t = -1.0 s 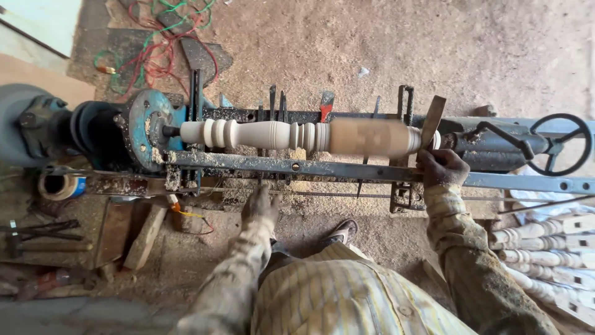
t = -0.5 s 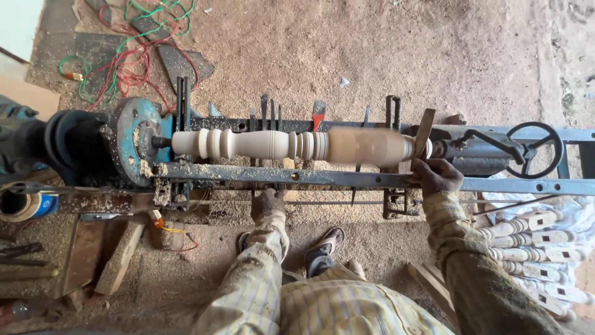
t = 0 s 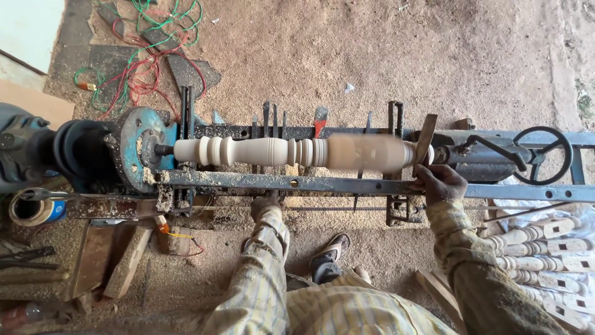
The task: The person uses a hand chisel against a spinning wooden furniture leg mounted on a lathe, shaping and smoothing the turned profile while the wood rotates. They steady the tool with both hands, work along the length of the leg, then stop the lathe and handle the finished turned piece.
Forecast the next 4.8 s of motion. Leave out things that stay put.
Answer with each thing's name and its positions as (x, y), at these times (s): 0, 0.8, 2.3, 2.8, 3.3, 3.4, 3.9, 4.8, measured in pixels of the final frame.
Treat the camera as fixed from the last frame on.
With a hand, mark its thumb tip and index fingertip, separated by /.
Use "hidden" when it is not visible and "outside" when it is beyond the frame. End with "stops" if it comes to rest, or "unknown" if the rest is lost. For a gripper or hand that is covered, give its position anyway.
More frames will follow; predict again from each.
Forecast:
flat steel chisel: (425, 141) (428, 142) hidden (350, 310) (407, 305) (424, 275) hidden hidden
turned wooden furniture leg: (303, 153) (303, 153) (303, 153) (303, 153) (303, 153) (303, 153) (303, 153) (287, 155)
left hand: (276, 189)/(278, 205) (288, 197)/(289, 207) (101, 209)/(102, 208) (146, 249)/(146, 243) (209, 237)/(210, 229) (222, 227)/(222, 219) (269, 235)/(259, 215) (272, 132)/(256, 143)
right hand: (420, 166)/(422, 167) (422, 168)/(423, 168) outside (344, 316)/(348, 316) (401, 313)/(406, 318) (416, 285)/(422, 289) (434, 204)/(434, 206) (408, 308)/(413, 306)

